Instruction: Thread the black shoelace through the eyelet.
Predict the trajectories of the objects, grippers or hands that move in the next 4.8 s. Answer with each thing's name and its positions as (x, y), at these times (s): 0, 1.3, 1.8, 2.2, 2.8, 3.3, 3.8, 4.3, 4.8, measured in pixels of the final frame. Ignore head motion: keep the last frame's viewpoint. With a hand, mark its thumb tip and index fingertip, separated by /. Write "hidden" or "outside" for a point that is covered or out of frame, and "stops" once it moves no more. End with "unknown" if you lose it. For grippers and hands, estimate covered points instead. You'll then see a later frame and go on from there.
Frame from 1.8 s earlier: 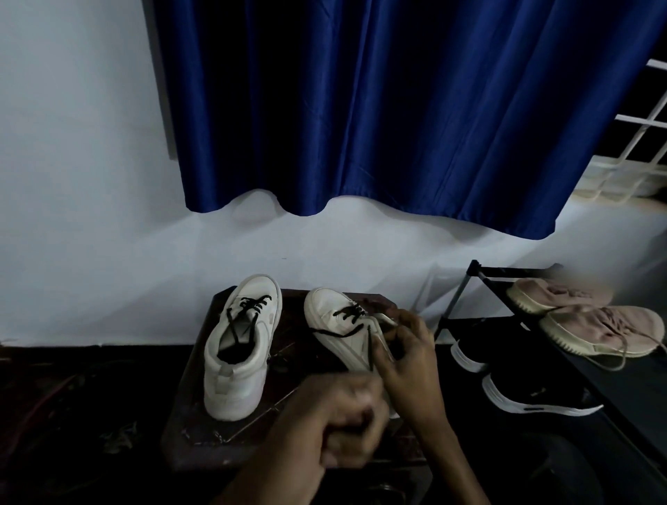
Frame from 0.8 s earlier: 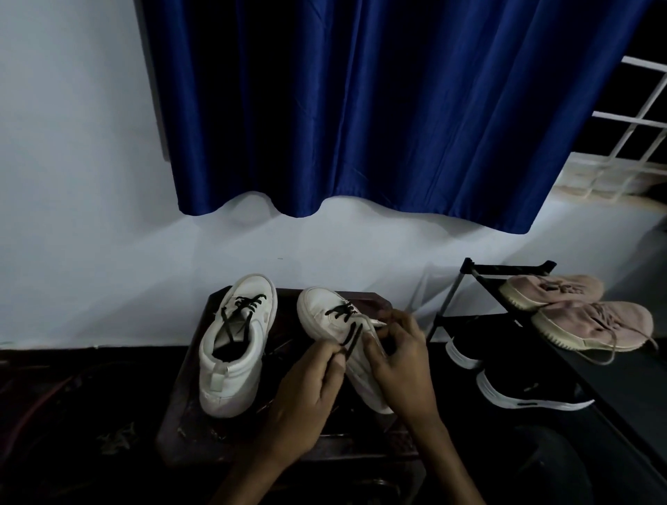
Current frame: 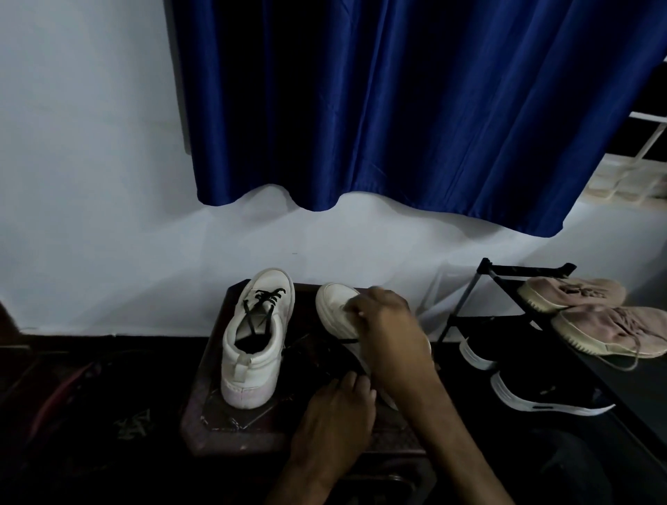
white sneaker: (347, 328) (347, 328) (347, 328) (389, 357) (392, 357) (387, 353) (386, 356) (384, 352) (386, 351)
black shoelace: (350, 339) (351, 312) (365, 319) (376, 324) (389, 302) (385, 309) (380, 316) (378, 310) (374, 310)
left hand: (371, 408)/(368, 421) (328, 286)/(316, 295) (342, 250)/(358, 256) (381, 289)/(389, 296) (381, 298)/(386, 303) (387, 304)/(386, 306) (393, 316)/(386, 318) (390, 306)/(383, 307) (376, 309)/(381, 303)
right hand: (358, 321)/(352, 314) (347, 230)/(352, 229) (361, 243)/(349, 235) (400, 320)/(390, 306) (397, 316)/(390, 305) (401, 306)/(395, 304) (401, 310)/(399, 310) (400, 306)/(389, 305) (428, 307)/(411, 311)

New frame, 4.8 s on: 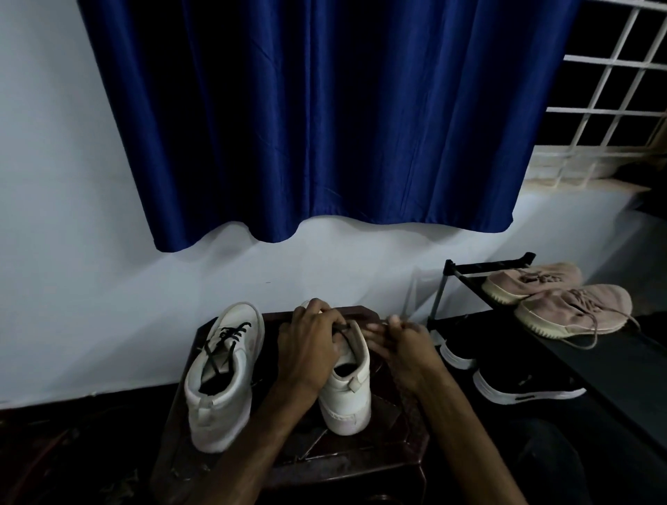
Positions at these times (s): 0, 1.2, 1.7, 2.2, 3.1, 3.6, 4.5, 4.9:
black shoelace: (340, 329) (333, 326) (333, 327) (332, 327) (330, 324) (315, 270) (320, 168) (325, 169)
left hand: (339, 328)/(344, 321) (330, 336)/(314, 316) (331, 327)/(312, 316) (332, 332)/(308, 315) (304, 268)/(310, 303) (290, 67)/(320, 79) outside outside
right hand: (391, 318)/(375, 325) (355, 327)/(348, 325) (409, 349)/(404, 347) (401, 367)/(399, 373) (382, 270)/(376, 279) (354, 122)/(342, 114) outside outside

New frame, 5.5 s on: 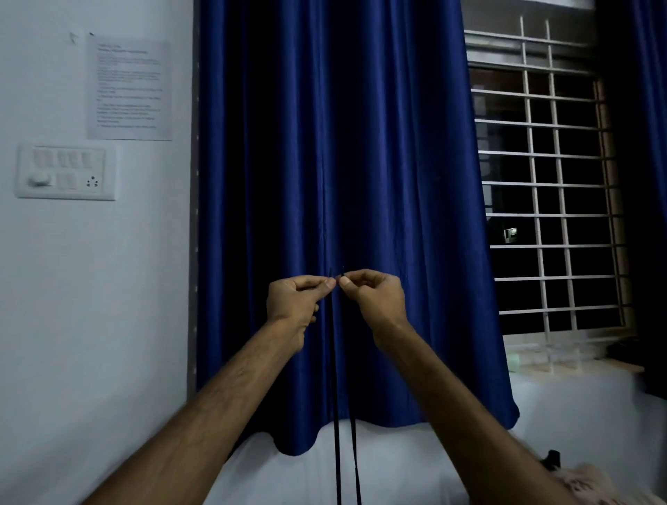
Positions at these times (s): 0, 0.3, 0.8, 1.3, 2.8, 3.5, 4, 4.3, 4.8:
black shoelace: (337, 411) (335, 411) (336, 413) (343, 448) outside outside outside outside outside
left hand: (334, 280)/(330, 280) (335, 280)/(321, 273) (342, 281)/(317, 275) (344, 286)/(320, 282) (338, 454)/(345, 480) outside outside outside outside
right hand: (342, 278)/(341, 278) (339, 281)/(340, 278) (339, 280)/(338, 279) (339, 291)/(334, 289) (350, 451)/(358, 493) outside outside outside outside

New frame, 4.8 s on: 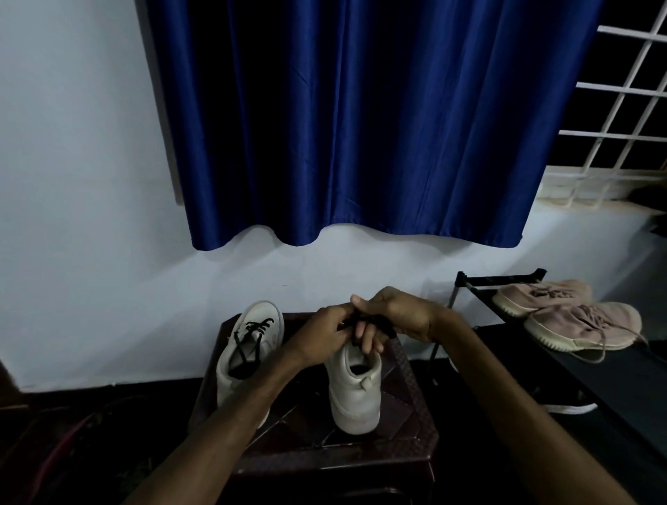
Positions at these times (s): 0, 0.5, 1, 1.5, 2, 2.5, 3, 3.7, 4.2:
white sneaker: (354, 377) (354, 377) (354, 377) (351, 376) (352, 375) (350, 371) (349, 368) (352, 354) (347, 339)
white sneaker: (248, 356) (248, 356) (248, 356) (248, 356) (248, 356) (248, 356) (248, 356) (248, 356) (257, 344)
black shoelace: (367, 322) (368, 321) (357, 313) (358, 331) (340, 341) (342, 343) (346, 340) (344, 330) (344, 330)
left hand: (355, 326)/(370, 324) (354, 323)/(358, 335) (352, 319)/(351, 322) (358, 367)/(337, 317) (335, 334)/(330, 312) (337, 334)/(334, 322) (342, 342)/(334, 320) (325, 339)/(318, 312) (259, 424)/(251, 374)
right hand: (348, 299)/(358, 339) (363, 307)/(356, 330) (356, 320)/(362, 316) (364, 322)/(358, 325) (355, 345)/(354, 346) (345, 351)/(351, 336) (353, 350)/(358, 344) (353, 358)/(353, 352) (318, 379)/(327, 385)

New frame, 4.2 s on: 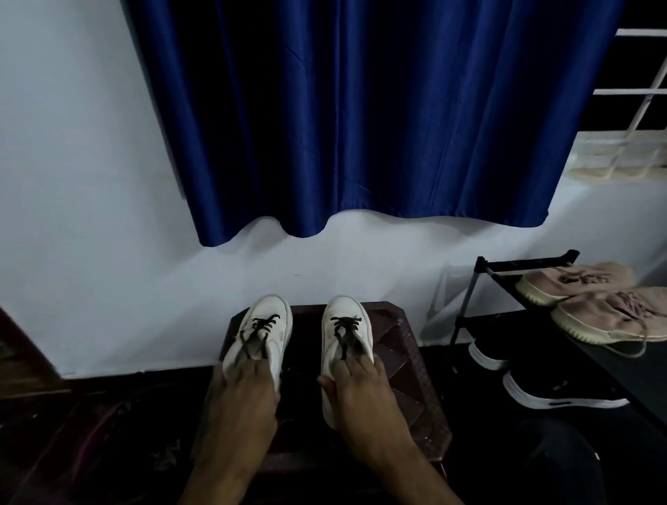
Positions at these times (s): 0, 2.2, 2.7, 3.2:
white sneaker: (346, 344) hidden outside outside
white sneaker: (258, 344) hidden outside outside
black shoelace: (346, 328) hidden outside outside

